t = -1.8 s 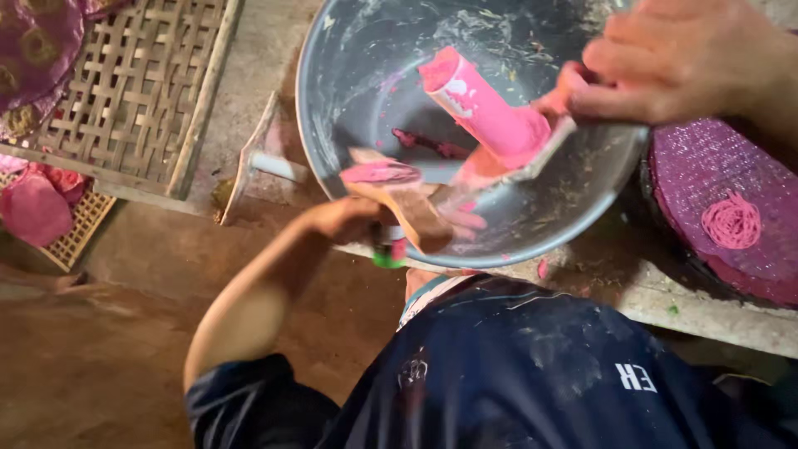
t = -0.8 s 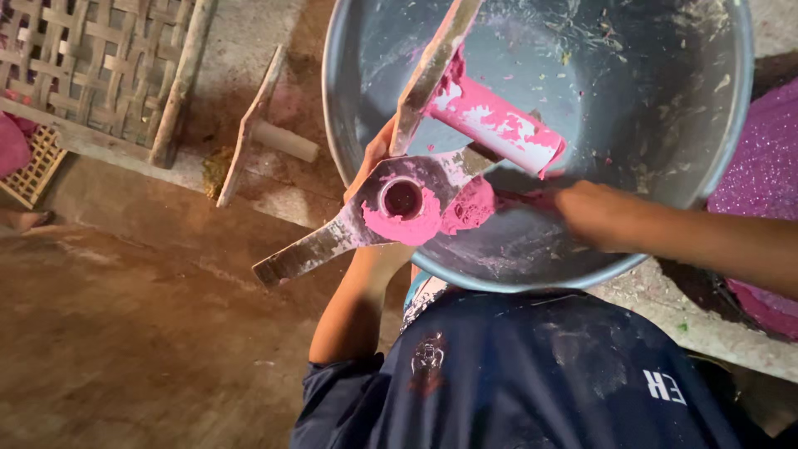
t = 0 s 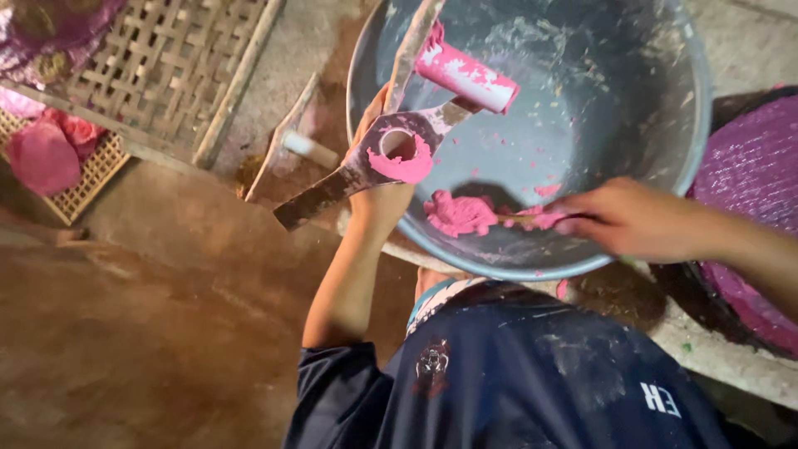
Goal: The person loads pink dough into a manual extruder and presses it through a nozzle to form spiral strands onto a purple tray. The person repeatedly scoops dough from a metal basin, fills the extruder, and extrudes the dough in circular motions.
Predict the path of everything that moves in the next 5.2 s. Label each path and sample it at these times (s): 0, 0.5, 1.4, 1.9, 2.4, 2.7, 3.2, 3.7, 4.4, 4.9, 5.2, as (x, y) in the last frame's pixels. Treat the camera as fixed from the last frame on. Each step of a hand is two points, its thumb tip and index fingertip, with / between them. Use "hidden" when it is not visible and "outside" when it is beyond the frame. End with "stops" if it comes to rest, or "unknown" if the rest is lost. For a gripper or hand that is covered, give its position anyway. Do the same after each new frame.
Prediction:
extruder barrel with wooden handles and green nozzle: (394, 150) (461, 160) (425, 118) (452, 164) (447, 156) (431, 163) (424, 150) (429, 160) (438, 161) (576, 246) (645, 278)
pink-stained plunger with wooden handle: (436, 62) (539, 93) (436, 20) (521, 68) (546, 86) (523, 102) (502, 91) (503, 84) (501, 70) (785, 237) (747, 342)
thin wooden spatula: (530, 218) (575, 144) (493, 148) (510, 144) (577, 136) (533, 164) (521, 155) (520, 164) (474, 162) (451, 161) (451, 161)
left hand: (425, 141)/(392, 89) (492, 172)/(483, 126) (435, 119)/(389, 59) (477, 153)/(475, 108) (479, 189)/(478, 134) (465, 188)/(468, 143) (452, 172)/(456, 150) (448, 161)/(441, 108) (459, 191)/(462, 183) (607, 291)/(616, 253) (668, 327)/(675, 302)
right hand: (554, 229)/(530, 218) (534, 198)/(528, 157) (498, 160)/(490, 127) (518, 132)/(499, 135) (520, 174)/(514, 164) (607, 171)/(578, 157) (559, 165)/(522, 152) (563, 182)/(528, 159) (504, 213)/(484, 180) outside (761, 373)/(797, 356)

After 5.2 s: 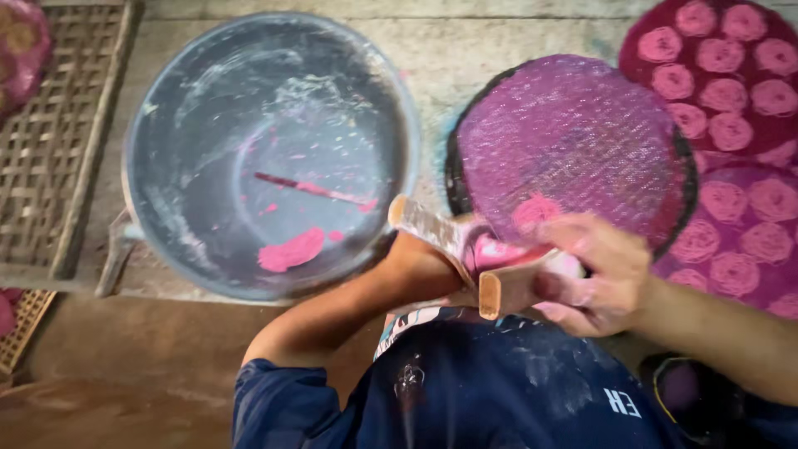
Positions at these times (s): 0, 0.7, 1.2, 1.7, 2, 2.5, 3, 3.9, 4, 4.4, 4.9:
extruder barrel with wooden handles and green nozzle: (468, 244) (565, 188) (551, 194) (545, 187) (540, 185) (544, 175) (548, 164) (544, 158) (543, 154) (532, 148) (538, 134)
pink-stained plunger with wooden handle: (524, 272) (630, 171) (605, 179) (582, 158) (570, 160) (573, 146) (579, 139) (580, 131) (577, 126) (557, 123) (561, 106)
left hand: (496, 280)/(494, 256) (498, 136)/(479, 95) (489, 130)/(498, 104) (472, 96)/(489, 96) (462, 104)/(479, 106) (459, 93)/(478, 94) (465, 84)/(485, 86) (464, 85)/(510, 65) (452, 69)/(503, 55) (453, 69)/(476, 77) (453, 61)/(477, 68)
right hand: (541, 293)/(553, 270) (700, 228)/(608, 220) (665, 213)/(600, 240) (630, 183)/(613, 228) (603, 180)/(614, 231) (608, 166)/(627, 217) (616, 161)/(629, 205) (633, 151)/(608, 201) (621, 143)/(602, 196) (587, 138)/(597, 173) (592, 123)/(604, 154)

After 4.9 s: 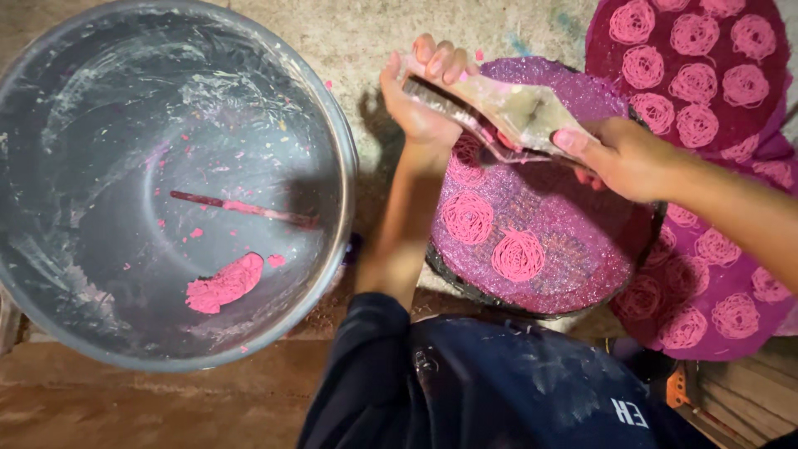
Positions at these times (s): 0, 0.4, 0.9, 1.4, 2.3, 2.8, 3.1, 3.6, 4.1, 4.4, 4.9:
extruder barrel with wooden handles and green nozzle: (496, 147) (492, 147) (486, 127) (516, 133) (527, 90) (536, 78) (527, 67) (550, 39) (396, 287) (282, 344) (168, 282)
pink-stained plunger with wooden handle: (524, 115) (518, 118) (514, 103) (550, 104) (552, 63) (558, 53) (552, 41) (584, 25) (471, 337) (355, 406) (260, 273)
left hand: (389, 51)/(421, 64) (385, 51)/(415, 64) (427, 84)/(464, 97) (457, 36)/(478, 8) outside/(461, 15) outside/(467, 3) outside/(481, 7) (463, 96)/(456, 58) (434, 352)/(463, 316) (297, 343)/(313, 307) (144, 317)/(209, 282)
right hand: (559, 136)/(570, 165) (551, 137)/(569, 173) (547, 130)/(555, 149) (597, 115)/(583, 161) (586, 74)/(595, 111) (592, 64)/(597, 84) (590, 64)/(597, 87) (605, 70)/(604, 79) (527, 354)/(514, 251) (413, 407)/(423, 356) (310, 191)/(317, 208)

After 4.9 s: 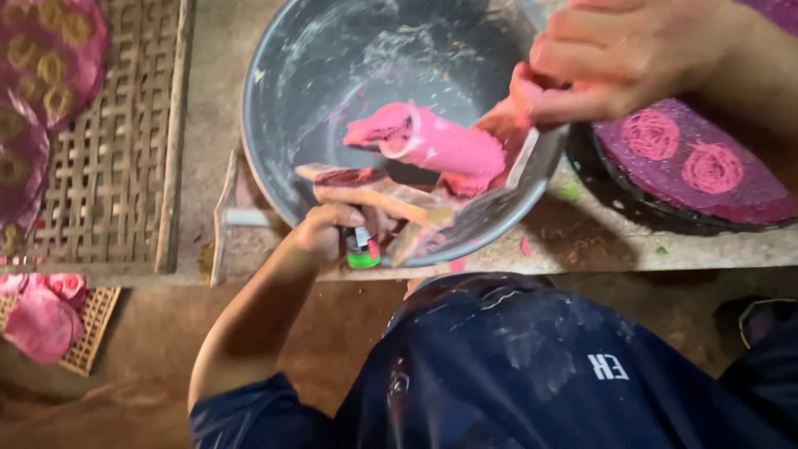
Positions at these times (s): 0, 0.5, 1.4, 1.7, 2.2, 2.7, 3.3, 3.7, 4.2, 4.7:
extruder barrel with wooden handles and green nozzle: (368, 202) (348, 176) (348, 172) (345, 169) (387, 194) (411, 185) (389, 191) (393, 204) (363, 164) (382, 169)
pink-stained plunger with wooden handle: (480, 152) (374, 93) (359, 89) (355, 87) (419, 94) (422, 84) (407, 80) (406, 80) (393, 69) (409, 76)
left hand: (354, 227)/(393, 208) (385, 184)/(379, 164) (382, 178)/(364, 143) (378, 175)/(362, 145) (412, 220)/(413, 186) (435, 211)/(431, 182) (415, 219)/(386, 141) (432, 213)/(366, 122) (413, 163)/(356, 106) (414, 170)/(377, 122)
right hand: (534, 70)/(543, 81) (445, 129)/(422, 77) (471, 171)/(465, 160) (486, 166)/(477, 164) (441, 134)/(440, 75) (439, 139)/(425, 119) (487, 114)/(448, 66) (434, 100)/(439, 62) (426, 144)/(391, 104) (435, 146)/(407, 140)

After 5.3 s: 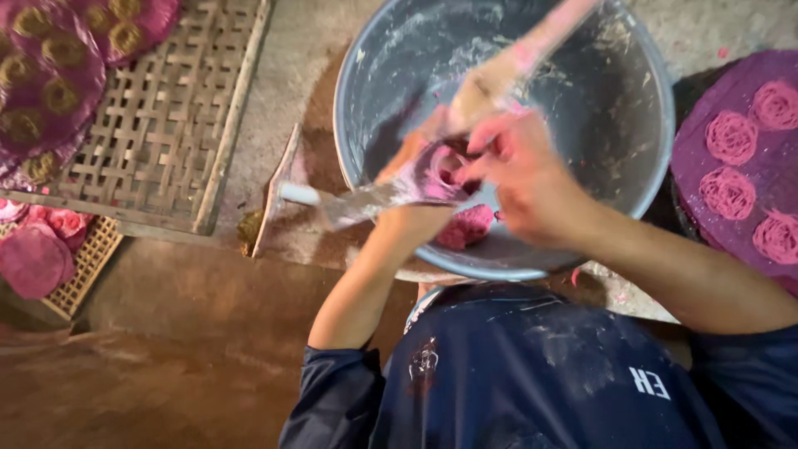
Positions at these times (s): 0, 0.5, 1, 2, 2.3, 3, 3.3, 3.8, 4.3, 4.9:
extruder barrel with wooden handles and green nozzle: (436, 175) (408, 180) (391, 223) (427, 185) (451, 185) (389, 156) (393, 138) (344, 119) (531, 229) (658, 296)
pink-stained plunger with wooden handle: (489, 87) (424, 74) (411, 133) (464, 108) (515, 117) (417, 84) (404, 62) (351, 51) (677, 179) (754, 283)
thin wooden spatula: hidden hidden (521, 209) (559, 203) (550, 167) (504, 133) (468, 190) (469, 204) (409, 211) (409, 211)
left hand: (468, 174)/(446, 122) (419, 209)/(438, 167) (429, 195)/(423, 163) (464, 194)/(424, 116) (494, 202)/(484, 156) (428, 152)/(397, 100) (430, 138)/(361, 73) (372, 124)/(347, 97) (557, 269)/(583, 228) (701, 332)/(715, 304)
right hand: (510, 185)/(469, 184) (492, 175)/(493, 172) (577, 230)/(554, 220) (597, 209)/(565, 211) (524, 195)/(510, 182) (557, 153)/(522, 122) (497, 202)/(482, 173) (497, 226)/(479, 192) (782, 138)/(656, 79) (755, 316)/(795, 250)

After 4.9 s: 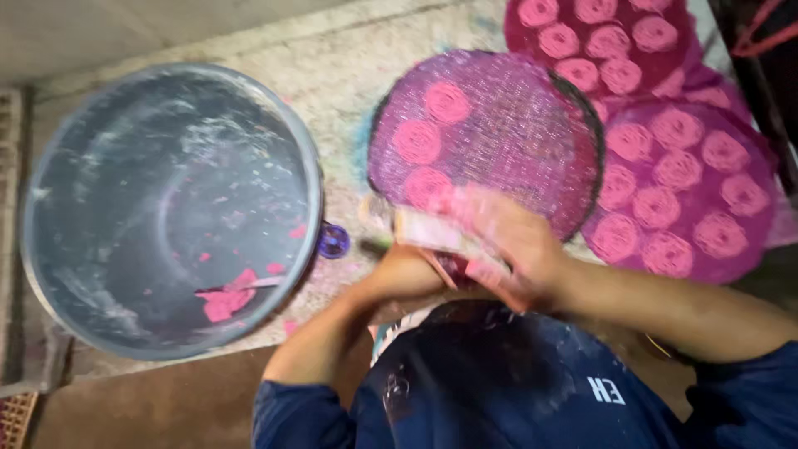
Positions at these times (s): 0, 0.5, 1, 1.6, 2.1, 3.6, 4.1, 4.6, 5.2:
extruder barrel with wooden handles and green nozzle: (443, 264) (513, 166) (485, 134) (497, 119) (494, 110) (498, 81) (500, 81) (512, 68) (522, 77)
pink-stained plunger with wooden handle: (455, 237) (552, 132) (507, 105) (516, 88) (510, 81) (517, 54) (519, 54) (530, 42) (548, 50)
left hand: (480, 280)/(484, 251) (390, 89)/(458, 25) (394, 60)/(416, 68) (400, 50)/(421, 58) (397, 42)/(417, 47) (418, 10)/(439, 21) (414, 9)/(436, 20) (427, 24)/(479, 32) outside
right hand: (473, 261)/(461, 202) (594, 153)/(558, 188) (540, 119)/(558, 167) (545, 100)/(578, 144) (542, 94)/(566, 127) (552, 59)/(569, 99) (552, 56)/(569, 99) (565, 45)/(557, 66) (586, 57)/(582, 108)

